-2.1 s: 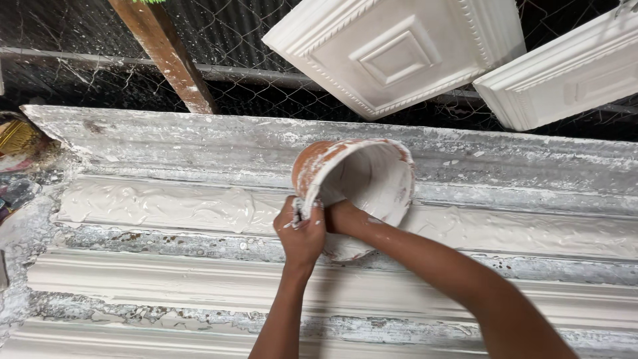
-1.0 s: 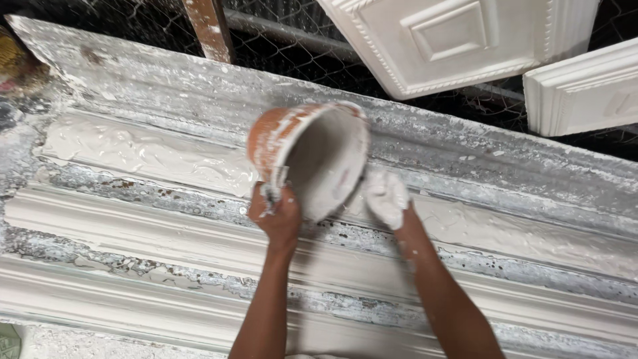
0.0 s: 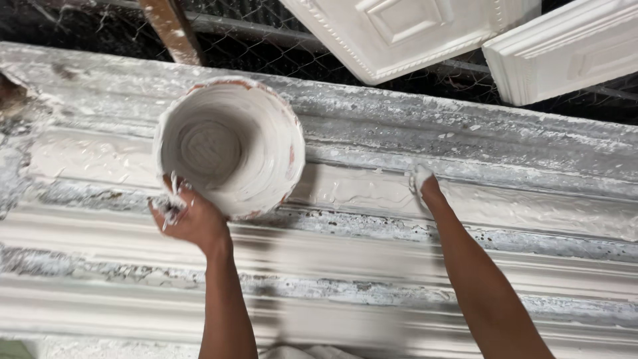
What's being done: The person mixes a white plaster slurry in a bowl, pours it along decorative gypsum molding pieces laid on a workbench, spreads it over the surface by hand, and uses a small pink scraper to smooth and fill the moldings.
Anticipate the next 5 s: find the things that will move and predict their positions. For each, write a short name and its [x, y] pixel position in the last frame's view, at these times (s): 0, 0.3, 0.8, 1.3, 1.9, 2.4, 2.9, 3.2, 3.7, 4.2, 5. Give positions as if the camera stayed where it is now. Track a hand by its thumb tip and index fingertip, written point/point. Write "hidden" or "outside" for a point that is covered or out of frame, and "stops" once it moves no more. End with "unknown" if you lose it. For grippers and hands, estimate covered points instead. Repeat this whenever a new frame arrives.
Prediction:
orange plaster-coated bucket: [229, 148] [219, 149] [142, 141] outside outside outside outside outside hidden hidden hidden
small pink profile scraper: hidden outside outside outside outside outside outside outside outside [244, 289] outside
left hand: [182, 185]/[161, 180] [163, 193]/[151, 186] [93, 185]/[82, 191] outside outside outside outside outside [6, 172]/[13, 165] [227, 292]/[235, 286] outside
right hand: [421, 158]/[417, 170] [373, 145]/[374, 161] [250, 134]/[230, 139] [166, 93]/[154, 105] [99, 97]/[101, 112] [149, 123]/[153, 142] [143, 137]/[151, 154] [194, 137]/[189, 149] [287, 227]/[276, 230] outside outside

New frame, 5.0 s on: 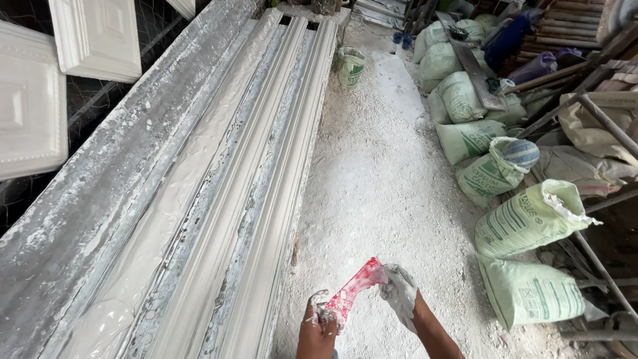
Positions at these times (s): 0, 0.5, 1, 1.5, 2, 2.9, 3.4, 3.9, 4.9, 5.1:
small pink profile scraper: [354, 287] [367, 305] [385, 301] [355, 291] [362, 271] [372, 257] [387, 272] [386, 253] [381, 268] [382, 271]
left hand: [332, 317]/[326, 293] [339, 328]/[333, 313] [342, 302]/[346, 299] [339, 312]/[343, 294] [352, 295]/[353, 276] [361, 275]/[360, 258] [378, 287]/[379, 275] [373, 268]/[375, 257] [373, 283]/[372, 271] [374, 284]/[375, 279]
right hand: [390, 272]/[385, 271] [414, 290]/[409, 292] [429, 290]/[422, 290] [414, 275]/[396, 275] [420, 272]/[396, 260] [421, 250]/[386, 241] [411, 236]/[379, 234] [388, 259]/[393, 250] [387, 284]/[385, 275] [387, 286]/[384, 279]

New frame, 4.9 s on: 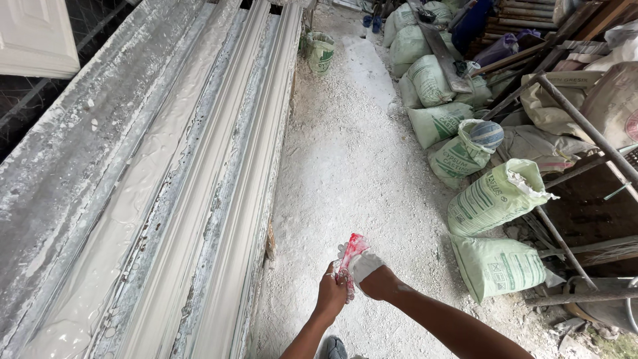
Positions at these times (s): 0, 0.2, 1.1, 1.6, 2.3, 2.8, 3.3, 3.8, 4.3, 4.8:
small pink profile scraper: [350, 261] [352, 264] [352, 243] [360, 264] [326, 258] [342, 266] [311, 249] [318, 236] [337, 243] [366, 255]
left hand: [346, 275]/[344, 263] [346, 276]/[347, 270] [339, 258]/[343, 246] [347, 280]/[351, 265] [320, 277]/[321, 265] [333, 290]/[335, 275] [306, 272]/[303, 258] [313, 264]/[308, 249] [330, 270]/[323, 250] [357, 275]/[355, 262]
right hand: [360, 274]/[357, 266] [360, 276]/[358, 269] [356, 244]/[352, 242] [353, 254]/[349, 243] [363, 249]/[342, 248] [362, 231]/[338, 224] [355, 230]/[338, 228] [359, 228]/[333, 226] [348, 211]/[321, 206] [365, 215]/[346, 211]

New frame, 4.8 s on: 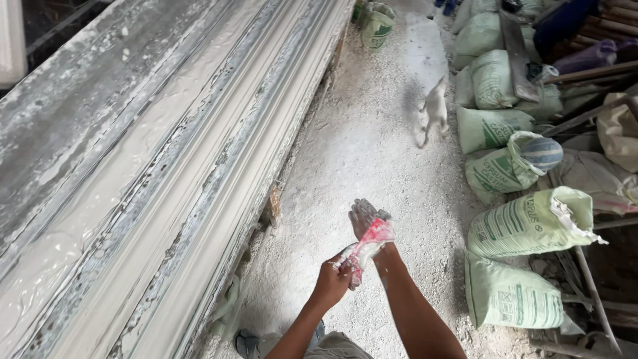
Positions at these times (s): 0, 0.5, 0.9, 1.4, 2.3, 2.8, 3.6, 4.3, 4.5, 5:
small pink profile scraper: [366, 246] [350, 223] [359, 232] [358, 229] [366, 252] [306, 223] [72, 281] outside outside outside
left hand: [351, 264]/[353, 250] [336, 236]/[339, 226] [347, 254]/[352, 242] [344, 250]/[350, 238] [353, 264]/[356, 254] [299, 252]/[299, 242] [66, 313]/[76, 301] outside outside outside
right hand: [378, 206]/[359, 197] [356, 263]/[351, 248] [356, 252]/[353, 240] [366, 258]/[360, 242] [358, 278]/[353, 256] [365, 239]/[345, 229] [127, 254]/[116, 247] outside outside/[17, 350] outside

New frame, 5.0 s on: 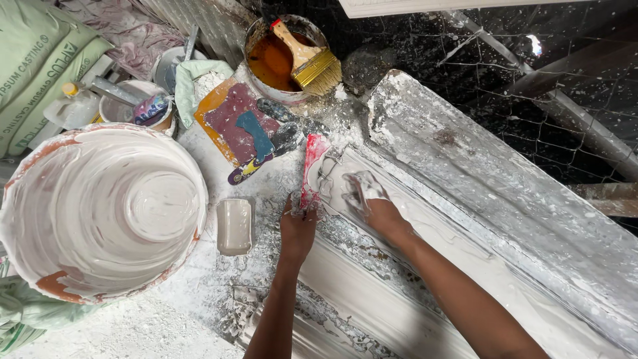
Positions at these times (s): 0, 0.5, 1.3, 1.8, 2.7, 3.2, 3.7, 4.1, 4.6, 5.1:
small pink profile scraper: [311, 170] [312, 168] [316, 172] [333, 174] [324, 173] [333, 176] [340, 177] [337, 181] [333, 175] [361, 191]
left hand: [314, 208]/[298, 191] [316, 207]/[308, 189] [317, 207]/[311, 191] [330, 214]/[324, 191] [321, 209]/[309, 192] [325, 214]/[313, 198] [328, 215]/[321, 196] [329, 216]/[318, 199] [325, 211]/[309, 195] [357, 234]/[343, 213]
right hand: [347, 197]/[347, 176] [350, 196]/[350, 175] [349, 190]/[357, 167] [363, 207]/[368, 182] [350, 174]/[354, 152] [361, 186]/[362, 158] [352, 179]/[364, 152] [353, 197]/[365, 178] [347, 191]/[359, 171] [373, 215]/[385, 194]

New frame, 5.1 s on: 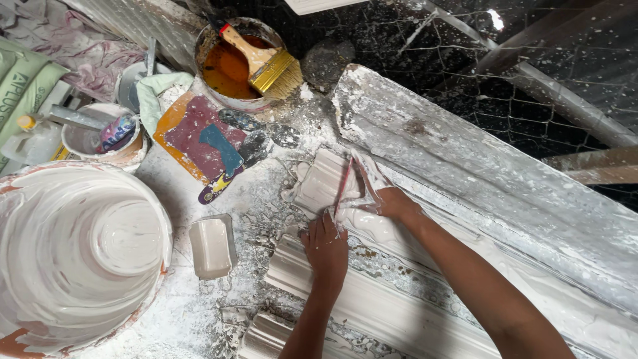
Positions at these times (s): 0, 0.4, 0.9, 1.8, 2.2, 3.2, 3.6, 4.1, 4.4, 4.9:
small pink profile scraper: [342, 187] [370, 197] [419, 219] [584, 295] outside outside outside outside outside outside
left hand: [343, 232]/[325, 213] [371, 244]/[355, 223] [428, 268]/[411, 248] [596, 342]/[589, 322] outside outside outside outside outside outside
right hand: [358, 209]/[368, 186] [384, 225]/[390, 200] [426, 242]/[430, 225] [571, 307]/[587, 268] outside outside outside outside outside outside

